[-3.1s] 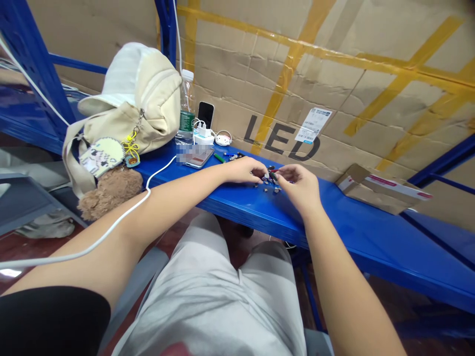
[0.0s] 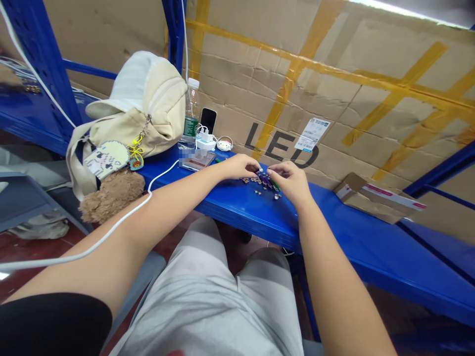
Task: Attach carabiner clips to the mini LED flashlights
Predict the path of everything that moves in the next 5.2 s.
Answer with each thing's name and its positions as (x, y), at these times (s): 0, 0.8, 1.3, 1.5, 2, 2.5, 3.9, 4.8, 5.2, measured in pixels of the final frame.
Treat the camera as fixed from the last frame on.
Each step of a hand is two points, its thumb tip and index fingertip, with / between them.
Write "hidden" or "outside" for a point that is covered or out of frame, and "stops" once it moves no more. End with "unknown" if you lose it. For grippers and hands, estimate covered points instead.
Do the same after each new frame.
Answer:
silver mini LED flashlight: (261, 170) (263, 172) (262, 174) (260, 174) (262, 172) (261, 173) (267, 180) stops
left hand: (254, 177)/(260, 174) (257, 174)/(265, 172) (256, 176)/(265, 174) (256, 177)/(263, 175) (257, 177)/(264, 176) (256, 178)/(262, 175) (263, 182)/(268, 180) (268, 180)/(274, 178) (267, 180)/(273, 178)
right hand: (268, 172)/(267, 170) (269, 181)/(268, 179) (264, 188)/(265, 190) (265, 184)/(265, 186) (265, 174)/(263, 172) (272, 179)/(274, 178) (270, 180)/(269, 181) stops

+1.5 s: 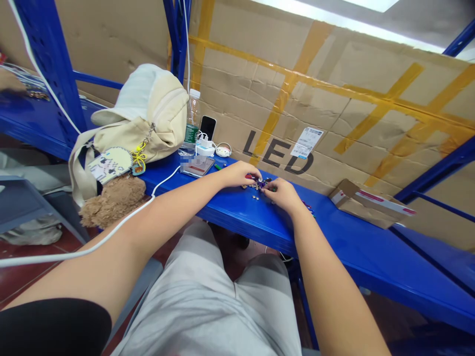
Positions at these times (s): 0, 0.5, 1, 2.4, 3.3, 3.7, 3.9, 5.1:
silver mini LED flashlight: (258, 179) (259, 178) (258, 179) (264, 185) (267, 185) (266, 184) (269, 187) (268, 188)
left hand: (254, 182)/(261, 180) (255, 183)/(262, 181) (254, 183)/(259, 181) (261, 187)/(265, 186) (265, 186)/(271, 184) (264, 185)/(270, 183) (265, 189)/(271, 190) (267, 189)/(271, 187)
right hand: (263, 189)/(263, 191) (263, 179)/(261, 177) (270, 185)/(271, 183) (268, 185)/(266, 186) (268, 183)/(269, 186) (267, 186)/(267, 187) (269, 189)/(269, 192) (271, 189)/(267, 194)

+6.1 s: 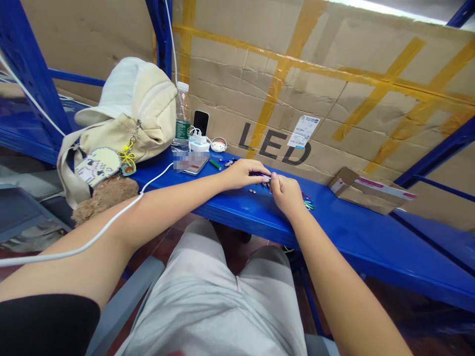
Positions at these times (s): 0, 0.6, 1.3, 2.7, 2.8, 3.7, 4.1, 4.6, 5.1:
silver mini LED flashlight: (267, 179) (263, 178) (267, 179) (262, 182) (263, 182) (260, 188) (259, 190) (259, 190) (228, 171)
left hand: (267, 180)/(272, 178) (263, 177)/(264, 179) (268, 176)/(268, 180) (264, 176)/(263, 178) (265, 176)/(260, 181) (262, 190)/(255, 192) (261, 191)/(254, 193) (261, 192)/(255, 193) (222, 159)/(222, 161)
right hand: (270, 173)/(272, 191) (267, 180)/(268, 182) (271, 175)/(271, 188) (263, 185)/(265, 197) (263, 185)/(266, 198) (260, 192)/(264, 197) (259, 193)/(264, 200) (259, 194)/(264, 198) (280, 195)/(283, 198)

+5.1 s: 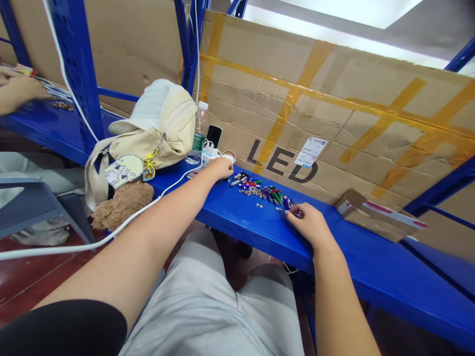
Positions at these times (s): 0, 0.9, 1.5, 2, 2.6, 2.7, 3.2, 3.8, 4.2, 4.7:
small metal carabiner clip: hidden hidden (259, 206) (271, 197) (270, 195) (273, 195) hidden hidden hidden hidden
left hand: (232, 172)/(231, 173) (237, 177)/(239, 177) (242, 179)/(244, 176) (263, 202)/(265, 197) (264, 202)/(266, 198) (264, 202)/(266, 198) (262, 198)/(270, 193) (263, 201)/(269, 199) (262, 201)/(261, 201) (261, 201)/(267, 197)
right hand: (287, 212)/(289, 214) (263, 206)/(261, 203) (263, 207)/(262, 208) (272, 198)/(273, 197) (275, 197)/(268, 194) (278, 197)/(272, 192) (262, 207)/(259, 204) (265, 207)/(265, 208) stops

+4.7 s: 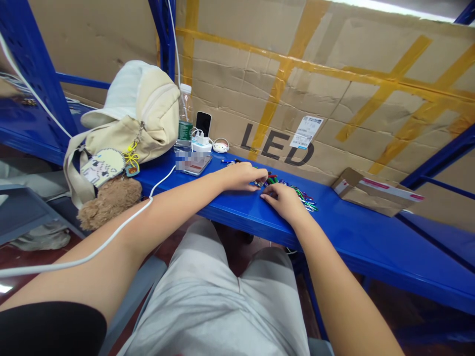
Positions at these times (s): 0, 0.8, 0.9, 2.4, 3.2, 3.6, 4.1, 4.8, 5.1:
green mini LED flashlight: (262, 183) (267, 186) (267, 185) (261, 189) (267, 189) (267, 187) (260, 183) (245, 174) (246, 175)
small metal carabiner clip: hidden (271, 180) (271, 180) (275, 181) (272, 182) (272, 182) (271, 181) (255, 180) (252, 182)
left hand: (256, 188)/(261, 183) (264, 188)/(268, 183) (265, 185)/(269, 182) (269, 187)/(265, 185) (266, 195)/(269, 184) (268, 198)/(261, 191) (262, 191)/(257, 186) (246, 182)/(244, 179) (247, 188)/(251, 187)
right hand: (263, 195)/(263, 195) (273, 178)/(275, 175) (273, 178)/(274, 175) (280, 177)/(278, 175) (272, 179)/(273, 177) (273, 181)/(272, 180) (273, 181)/(270, 181) (257, 183)/(257, 184) (255, 182)/(256, 185)

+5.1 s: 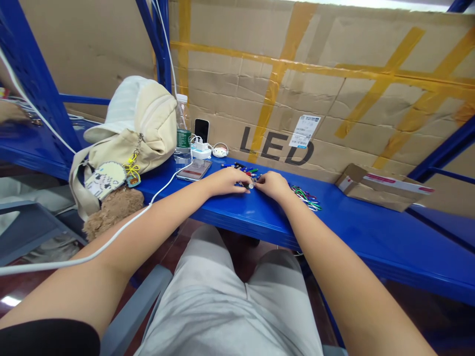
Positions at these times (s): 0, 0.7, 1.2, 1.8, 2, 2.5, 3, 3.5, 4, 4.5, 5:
green mini LED flashlight: (245, 179) (247, 182) (248, 180) (249, 179) (248, 179) (247, 182) (249, 187) (249, 188) (249, 186) (250, 180) (250, 181)
left hand: (247, 191)/(251, 191) (248, 191)/(246, 188) (248, 189)/(246, 188) (248, 188)/(244, 188) (248, 187)/(245, 186) (243, 184)/(246, 183) (244, 182)/(244, 183) (244, 180)/(244, 181) (243, 181)/(243, 182) (245, 184)/(248, 181) (248, 184)/(254, 182)
right hand: (255, 184)/(257, 188) (252, 178)/(250, 177) (251, 183)/(246, 180) (251, 181)/(248, 180) (252, 180)/(249, 177) (250, 184)/(249, 180) (248, 190)/(246, 189) (249, 190)/(248, 191) (246, 188)/(248, 191) (256, 179)/(258, 183) (259, 181)/(256, 183)

